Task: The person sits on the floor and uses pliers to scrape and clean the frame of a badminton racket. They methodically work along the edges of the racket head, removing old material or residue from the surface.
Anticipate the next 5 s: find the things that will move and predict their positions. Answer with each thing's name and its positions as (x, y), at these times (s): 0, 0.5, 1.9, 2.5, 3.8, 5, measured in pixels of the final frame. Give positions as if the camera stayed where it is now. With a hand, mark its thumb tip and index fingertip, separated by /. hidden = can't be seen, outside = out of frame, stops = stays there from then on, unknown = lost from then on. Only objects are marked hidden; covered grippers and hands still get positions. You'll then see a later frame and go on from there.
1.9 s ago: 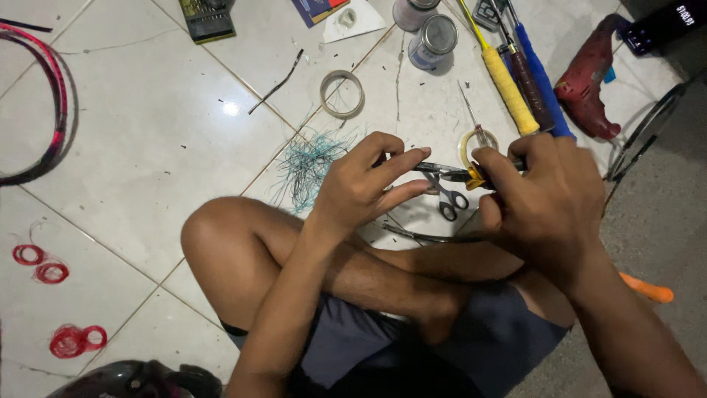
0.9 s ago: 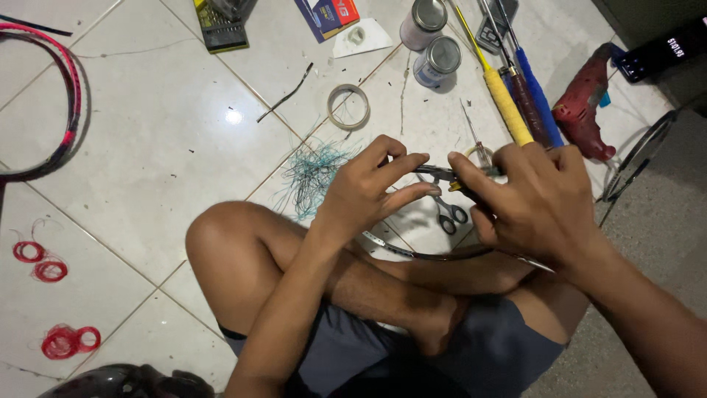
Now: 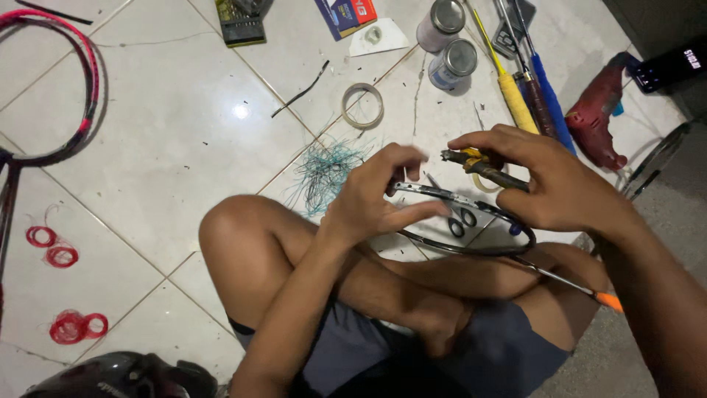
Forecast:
black badminton racket with orange grip: (486, 208) (470, 190) (460, 198) (465, 210) (453, 223) (452, 218)
yellow and black pliers: (482, 166) (491, 168) (518, 205) (523, 224) (495, 238) (500, 231)
left hand: (445, 213)/(422, 158) (408, 151)/(412, 144) (433, 189)/(395, 187) (437, 199)/(401, 183) (439, 217)/(403, 199) (440, 214)/(405, 199)
right hand: (506, 192)/(451, 147) (507, 199)/(473, 136) (499, 222)/(505, 194) (528, 250)/(502, 186) (523, 257)/(477, 216) (517, 256)/(471, 208)

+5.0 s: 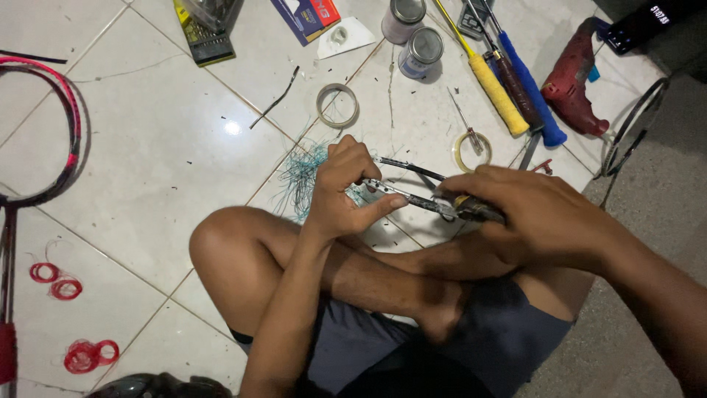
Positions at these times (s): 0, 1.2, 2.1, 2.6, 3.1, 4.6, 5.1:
black badminton racket with orange grip: (420, 201) (405, 97) (341, 147) (344, 147) (344, 147) (343, 151) (343, 153)
yellow and black pliers: (473, 208) (439, 169) (431, 179) (445, 164) (420, 176) (419, 179) (409, 181)
left hand: (407, 198)/(374, 189) (393, 193)/(405, 211) (378, 135)/(341, 141) (366, 142)/(342, 141) (366, 141)/(343, 141) (363, 145)/(338, 145) (365, 149)/(338, 147)
right hand: (491, 229)/(443, 189) (393, 170)/(420, 140) (410, 186)/(413, 164) (429, 168)/(427, 149) (439, 189)/(405, 159) (441, 189)/(402, 164) (433, 177)/(409, 175)

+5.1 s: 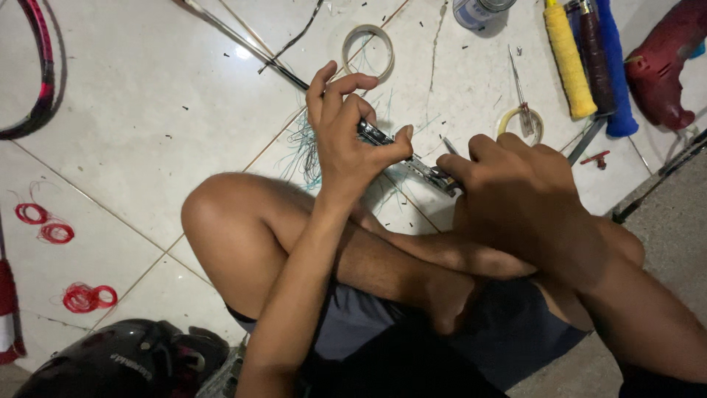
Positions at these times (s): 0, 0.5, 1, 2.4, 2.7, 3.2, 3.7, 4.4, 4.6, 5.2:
black badminton racket with orange grip: (373, 134) (373, 130) (372, 129) (389, 123) (397, 119) (396, 120) (401, 112) (405, 101) stops
yellow and black pliers: (451, 181) (466, 184) (461, 186) (508, 187) (478, 184) (470, 183) (476, 179) (474, 182) (471, 180) (469, 170)
left hand: (402, 130)/(368, 127) (399, 129)/(369, 125) (399, 127)/(370, 126) (416, 123)/(389, 124) (421, 119)/(394, 118) (420, 119)/(393, 121) (424, 116)/(390, 120) stops
right hand: (483, 182)/(453, 174) (478, 206)/(433, 177) (489, 202)/(443, 158) (511, 200)/(490, 160) (494, 200)/(467, 156) (480, 205)/(455, 156) (484, 200)/(454, 166) (486, 203)/(455, 154) (486, 203)/(454, 159) (479, 177)/(440, 163)

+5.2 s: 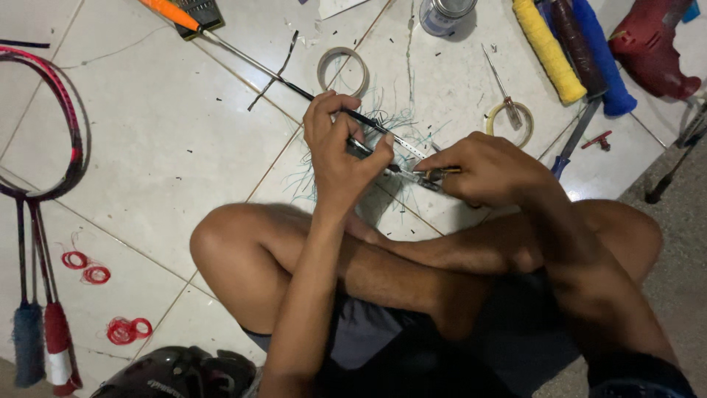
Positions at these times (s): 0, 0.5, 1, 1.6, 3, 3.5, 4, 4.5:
black badminton racket with orange grip: (365, 121) (370, 128) (378, 130) (376, 129) (376, 128) (376, 128) (377, 126) (380, 124)
yellow and black pliers: (444, 175) (475, 175) (477, 186) (478, 195) (437, 190) (438, 173) (409, 163) (415, 182)
left hand: (390, 135)/(356, 144) (406, 122)/(365, 116) (408, 116)/(379, 124) (407, 116)/(377, 127) (406, 112)/(377, 125) (401, 109)/(371, 129) (397, 108)/(373, 127) (405, 107)/(375, 125)
right hand: (453, 181)/(417, 172) (482, 192)/(441, 152) (492, 212)/(468, 140) (500, 215)/(464, 170) (443, 198)/(429, 187) (443, 184)/(421, 183) (413, 174)/(401, 167) (416, 207)/(416, 165)

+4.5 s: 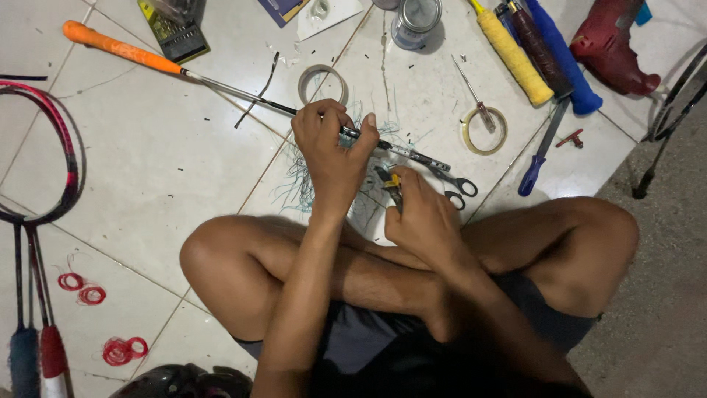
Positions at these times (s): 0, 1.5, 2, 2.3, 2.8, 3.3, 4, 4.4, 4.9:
black badminton racket with orange grip: (351, 132) (360, 116) (370, 124) (368, 125) (341, 136) (330, 138) (339, 53) (351, 35) (350, 5)
yellow and black pliers: (393, 186) (410, 179) (466, 154) (488, 168) (475, 190) (469, 206) (475, 190) (468, 194) (462, 188)
left hand: (373, 115)/(346, 133) (372, 153)/(364, 151) (377, 132)/(357, 103) (371, 133)/(356, 108) (313, 161)/(327, 153) (414, 200)/(412, 192) (414, 208)/(432, 174) (402, 213)/(424, 177) (409, 209)/(407, 164)
right hand: (395, 210)/(394, 170) (425, 211)/(420, 154) (441, 170)/(448, 151) (453, 165)/(463, 153) (444, 184)/(449, 168) (438, 201)/(439, 184) (438, 200)/(440, 174) (423, 203)/(430, 180) (417, 196)/(414, 173)

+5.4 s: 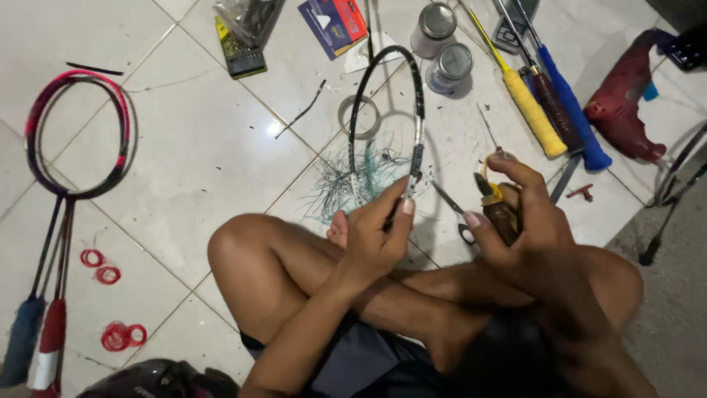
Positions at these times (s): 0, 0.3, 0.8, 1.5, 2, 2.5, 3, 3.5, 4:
black badminton racket with orange grip: (403, 55) (382, 52) (371, 57) (373, 61) (378, 40) (462, 159) (428, 213) (425, 210) (402, 201)
yellow and black pliers: (495, 207) (448, 199) (429, 187) (441, 197) (429, 212) (456, 227) (487, 235) (504, 236) (472, 233)
left hand: (407, 203)/(412, 177) (397, 197)/(398, 176) (400, 198)/(399, 176) (413, 196)/(406, 187) (395, 203)/(388, 198) (378, 218)/(375, 214) (399, 219)/(394, 201) (399, 206)/(374, 190) (396, 213)/(376, 194)
right hand: (472, 219)/(496, 161) (463, 216)/(440, 168) (435, 197)/(417, 161) (449, 188)/(427, 180) (443, 219)/(412, 195) (475, 248)/(446, 195) (470, 235)/(469, 199) (509, 249)/(481, 202) (500, 261)/(447, 202)

